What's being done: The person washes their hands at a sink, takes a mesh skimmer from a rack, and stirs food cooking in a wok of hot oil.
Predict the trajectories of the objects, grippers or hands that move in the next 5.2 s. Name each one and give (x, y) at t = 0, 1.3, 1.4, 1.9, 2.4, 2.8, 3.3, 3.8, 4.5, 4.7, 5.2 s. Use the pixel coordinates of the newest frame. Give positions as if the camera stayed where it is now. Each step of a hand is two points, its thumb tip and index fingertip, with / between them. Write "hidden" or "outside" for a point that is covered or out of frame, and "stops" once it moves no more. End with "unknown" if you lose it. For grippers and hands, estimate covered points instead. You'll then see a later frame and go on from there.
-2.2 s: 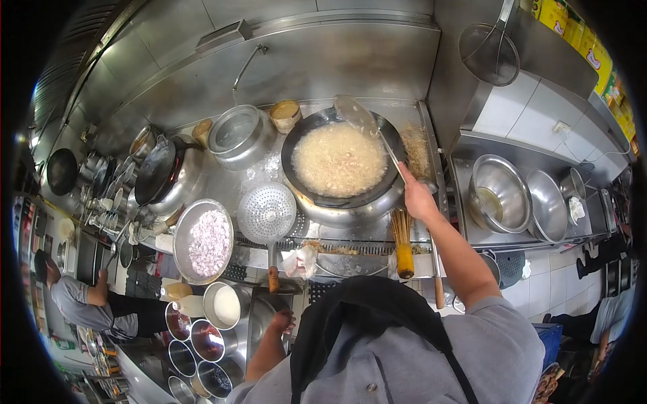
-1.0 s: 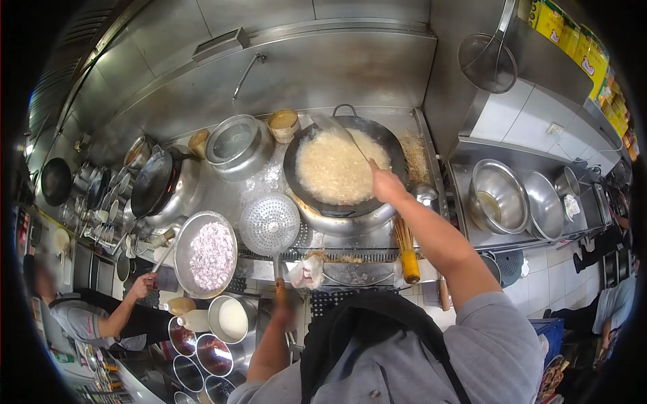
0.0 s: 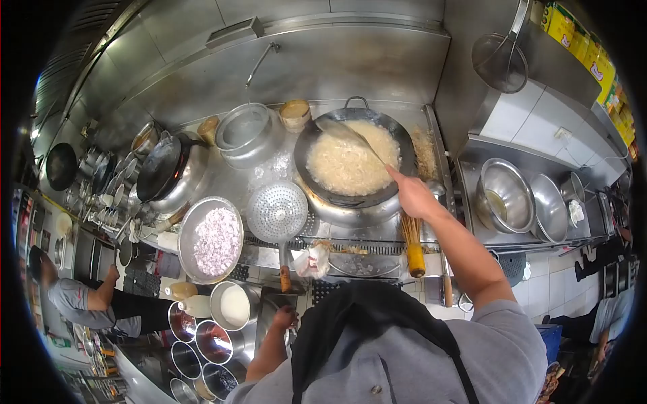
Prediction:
long-handled wire mesh skimmer: (346, 134) (341, 149) (338, 149) (374, 160) (402, 134) (367, 147) (348, 141) (397, 111) (357, 136) (346, 138) (357, 132)
left hand: (294, 314)/(296, 310) (309, 325)/(309, 315) (304, 332)/(304, 322) (296, 336)/(296, 327) (281, 322)/(278, 312) (274, 325)/(273, 318) (278, 312)/(278, 306) (294, 313)/(292, 306) (292, 334)/(291, 326) (294, 327)/(294, 320) (292, 327)/(292, 320)
right hand: (407, 192)/(391, 164) (401, 207)/(389, 185) (408, 214)/(395, 189) (434, 230)/(424, 204) (426, 190)/(423, 170) (398, 206)/(393, 182) (407, 202)/(395, 178) (439, 162)/(429, 141) (407, 183)/(399, 163) (413, 189)/(401, 169) (419, 189)/(409, 167)

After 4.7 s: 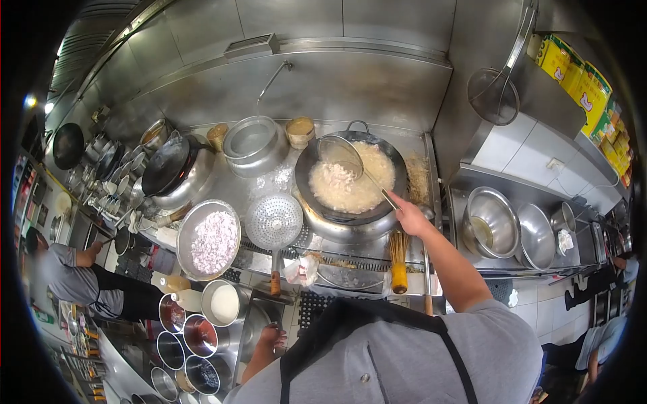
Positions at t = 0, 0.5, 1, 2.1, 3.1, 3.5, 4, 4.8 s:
long-handled wire mesh skimmer: (343, 160) (350, 154) (416, 172) (349, 165) (344, 177) (340, 167) (347, 169) (351, 182)
left hand: (279, 331)/(279, 324) (277, 330)/(278, 323) (286, 342)/(285, 335) (276, 340)/(277, 332) (280, 331)/(280, 323) (280, 335)/(280, 328) (282, 332)/(282, 324) (331, 308)/(328, 306)
right hand: (399, 210)/(390, 191) (404, 211)/(397, 190) (438, 210)/(436, 191) (387, 211)/(382, 192) (397, 231)/(384, 208) (390, 225)/(378, 202) (393, 228)/(382, 207) (387, 333)/(386, 318)

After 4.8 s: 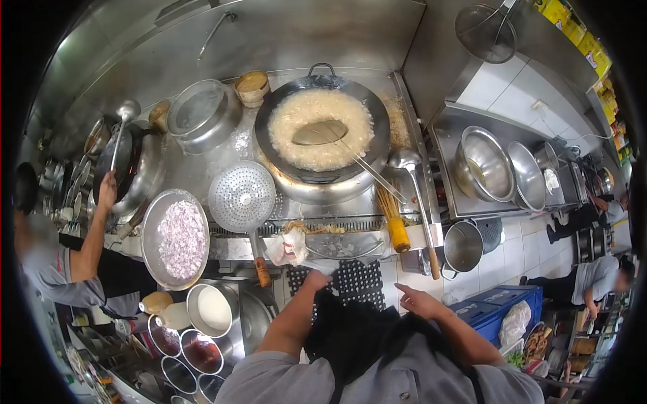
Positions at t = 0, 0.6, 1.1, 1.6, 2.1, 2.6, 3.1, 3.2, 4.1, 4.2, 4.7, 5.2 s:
long-handled wire mesh skimmer: (323, 133) (323, 133) (323, 133) (323, 133) (323, 133) (323, 133) (323, 133) (323, 133) (322, 130) (327, 119) (359, 84) (317, 105)
white towel with red print: (321, 267) (349, 293) (343, 279) (341, 290) (336, 290) (336, 284) (334, 286) (338, 287) (338, 265) (338, 265) hidden hidden
left hand: (329, 281)/(324, 279) (322, 294)/(334, 289) (349, 276)/(348, 268) (341, 277)/(346, 268) (339, 279)/(345, 272) (345, 276)/(347, 269) (344, 280)/(350, 276) (343, 276)/(351, 271) (295, 312)/(291, 306) (287, 310)/(284, 303) (281, 318)/(279, 314) (297, 322)/(294, 317)
right hand: (403, 303)/(398, 285) (350, 271)/(343, 268) (341, 272)/(338, 268) (359, 290)/(352, 275) (347, 283)/(340, 271) (335, 287)/(331, 271) (344, 297)/(339, 278) (353, 301)/(349, 279) (388, 186)/(377, 161) (401, 181)/(390, 153) (410, 124)/(401, 106) (380, 131)/(369, 123)

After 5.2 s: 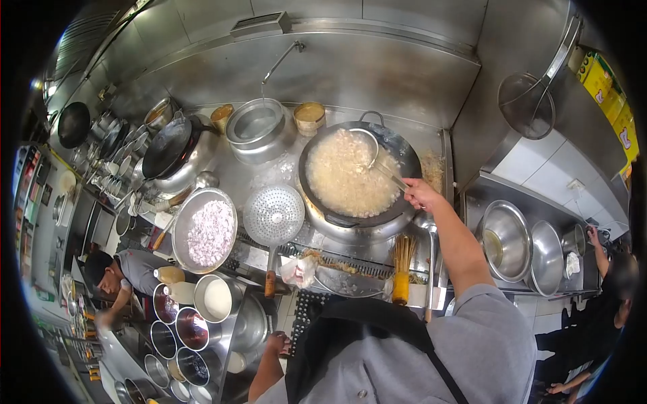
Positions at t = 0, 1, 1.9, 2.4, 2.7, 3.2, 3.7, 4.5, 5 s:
long-handled wire mesh skimmer: (361, 150) (400, 138) (354, 160) (351, 159) (344, 156) (347, 159) (339, 154) (343, 174) (359, 165)
left hand: (285, 336)/(285, 330) (280, 320)/(281, 313) (272, 322)/(274, 314) (276, 320)/(280, 314) (279, 316)/(282, 309) (279, 313)/(282, 306) (274, 323)/(275, 319) (273, 315)/(276, 311) (276, 320)/(280, 313)
right hand: (406, 191)/(398, 181) (445, 189)/(437, 169) (393, 214)/(390, 200) (407, 211)/(400, 193) (413, 217)/(404, 194) (387, 235)/(383, 210) (374, 228)/(375, 205) (384, 250)/(382, 225) (403, 240)/(397, 213)

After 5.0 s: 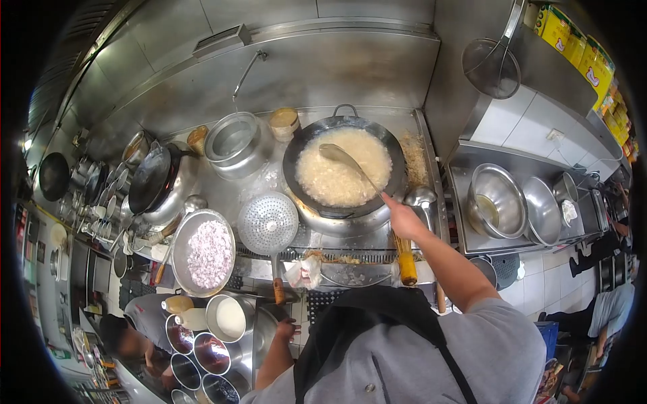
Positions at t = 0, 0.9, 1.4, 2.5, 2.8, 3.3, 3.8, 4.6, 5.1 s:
long-handled wire mesh skimmer: (342, 157) (366, 132) (341, 144) (352, 158) (344, 158) (347, 153) (333, 172) (316, 144) (347, 150)
left hand: (292, 326)/(295, 318) (292, 335)/(291, 328) (310, 361)/(308, 355) (282, 362)/(281, 352) (293, 369)/(294, 363) (290, 357)/(289, 348) (289, 373)/(290, 367) (296, 367)/(298, 363) (297, 368)/(296, 363)
right hand: (400, 218)/(388, 194) (407, 174)/(401, 158) (393, 179)/(385, 164) (397, 237)/(393, 208) (393, 226)/(385, 199) (400, 223)/(392, 195) (394, 246)/(384, 217) (366, 184)/(357, 170) (382, 179)/(375, 171)

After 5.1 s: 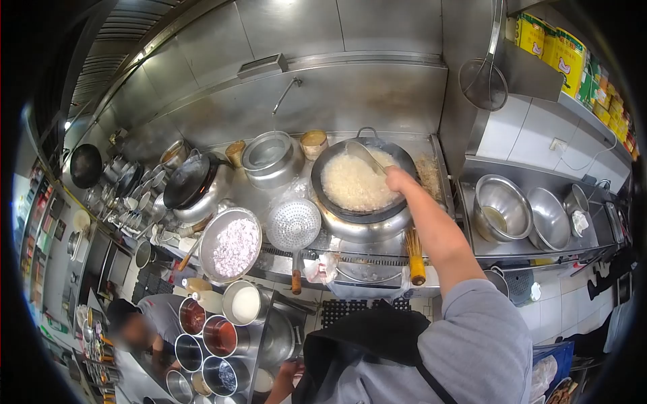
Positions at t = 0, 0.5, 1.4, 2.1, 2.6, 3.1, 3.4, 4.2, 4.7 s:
long-handled wire mesh skimmer: (364, 156) (377, 147) (397, 164) (387, 179) (380, 187) (371, 173) (368, 161) (370, 184) (358, 163)
left hand: (302, 365)/(302, 361) (298, 355)/(297, 349) (298, 357)/(298, 351) (287, 357)/(290, 352) (302, 354)/(303, 349) (291, 360)/(295, 354) (295, 355)/(298, 348) (297, 365)/(299, 360) (293, 363)/(294, 357)
right hand: (392, 180)/(387, 174) (404, 178)/(399, 166) (418, 220)/(418, 201) (465, 178)/(440, 172) (429, 199)/(411, 190) (404, 207)/(393, 191) (404, 180)/(398, 173) (404, 202)/(400, 195) (379, 196)/(378, 194)

